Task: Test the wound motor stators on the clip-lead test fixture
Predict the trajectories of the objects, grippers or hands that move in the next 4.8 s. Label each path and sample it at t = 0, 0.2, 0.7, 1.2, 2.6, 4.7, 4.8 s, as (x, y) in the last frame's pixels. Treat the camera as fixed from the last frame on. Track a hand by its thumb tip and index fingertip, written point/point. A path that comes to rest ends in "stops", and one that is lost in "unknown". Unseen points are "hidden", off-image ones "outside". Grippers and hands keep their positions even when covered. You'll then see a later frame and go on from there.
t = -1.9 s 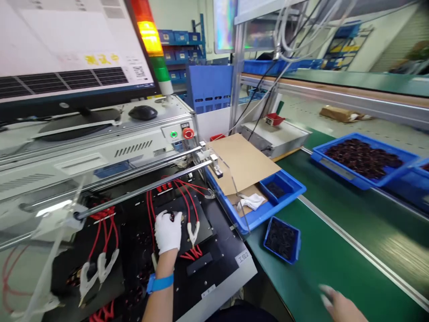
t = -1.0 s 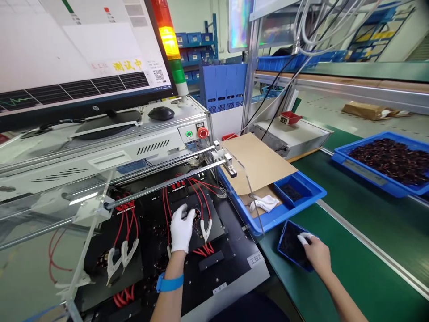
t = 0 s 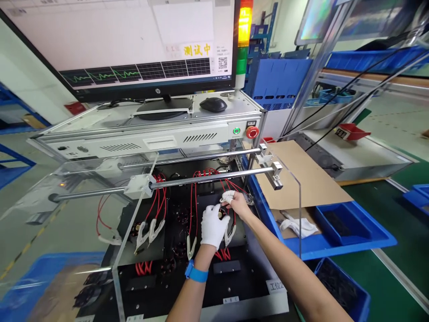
left hand: (226, 217)/(221, 206) (227, 217)/(221, 206) (226, 217)/(221, 207) (226, 217)/(222, 207) (225, 221)/(209, 202) (215, 227)/(220, 224) (216, 226)/(221, 224)
right hand: (223, 197)/(223, 197) (223, 197)/(223, 197) (221, 198)/(222, 198) (218, 201)/(222, 204) (220, 208)/(221, 213) (236, 195)/(239, 186) (240, 204)/(238, 191)

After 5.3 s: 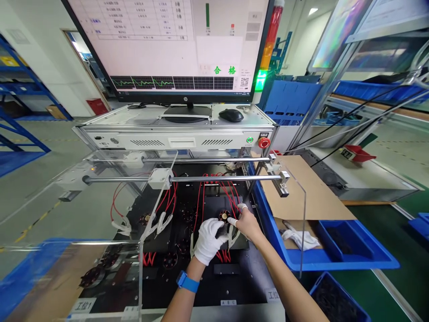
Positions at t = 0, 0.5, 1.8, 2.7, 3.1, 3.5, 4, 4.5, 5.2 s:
white alligator clip with red lead: (192, 245) (192, 245) (192, 245) (192, 245) (192, 245) (192, 245) (192, 245) (189, 239) (205, 228)
white alligator clip with red lead: (233, 237) (233, 237) (233, 237) (233, 237) (234, 235) (250, 220) (246, 220) stops
white alligator clip with red lead: (242, 213) hidden hidden (234, 218) (223, 230) stops
left hand: (224, 232)/(224, 224) (229, 223)/(229, 222) (230, 231)/(233, 230) (228, 231)/(232, 229) (226, 228)/(228, 226) (227, 230)/(229, 227) (227, 231)/(229, 228) (198, 243)/(198, 236) (202, 222)/(193, 213)

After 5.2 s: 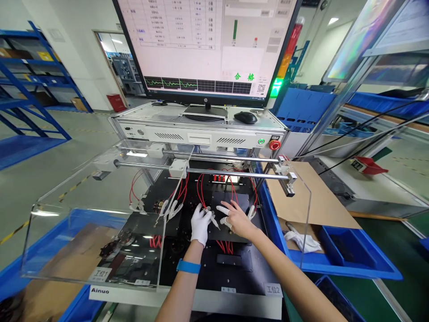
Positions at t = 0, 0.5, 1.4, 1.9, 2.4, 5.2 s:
clear acrylic sliding cover: (107, 215) (107, 215) (179, 216) (224, 217) stops
white alligator clip with red lead: (212, 218) (212, 217) (222, 220) stops

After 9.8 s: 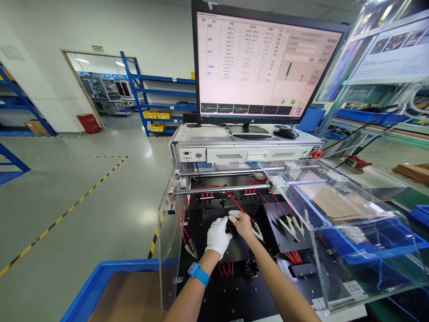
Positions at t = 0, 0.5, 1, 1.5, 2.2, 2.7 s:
white alligator clip with red lead: (255, 231) (255, 231) (255, 231) (255, 231) (255, 231) (249, 225)
left hand: (229, 236)/(227, 218) (229, 235)/(227, 218) (228, 236)/(221, 211) (227, 236)/(219, 211) (223, 236)/(217, 217) (221, 239)/(226, 234)
right hand: (228, 215)/(228, 213) (234, 220)/(230, 215) (229, 218)/(225, 218) (227, 220)/(226, 222) (230, 229)/(220, 225) (247, 227)/(242, 213)

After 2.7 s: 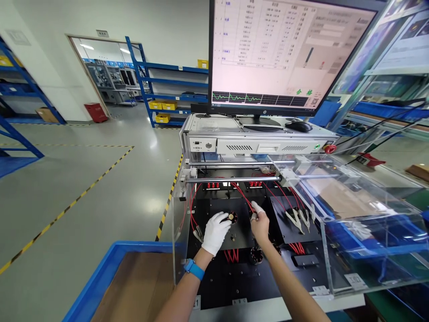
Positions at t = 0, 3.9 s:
white alligator clip with red lead: (198, 233) (211, 225)
left hand: (228, 226)/(232, 222) (206, 215)/(202, 214)
right hand: (253, 217)/(248, 204) (224, 228)/(224, 230)

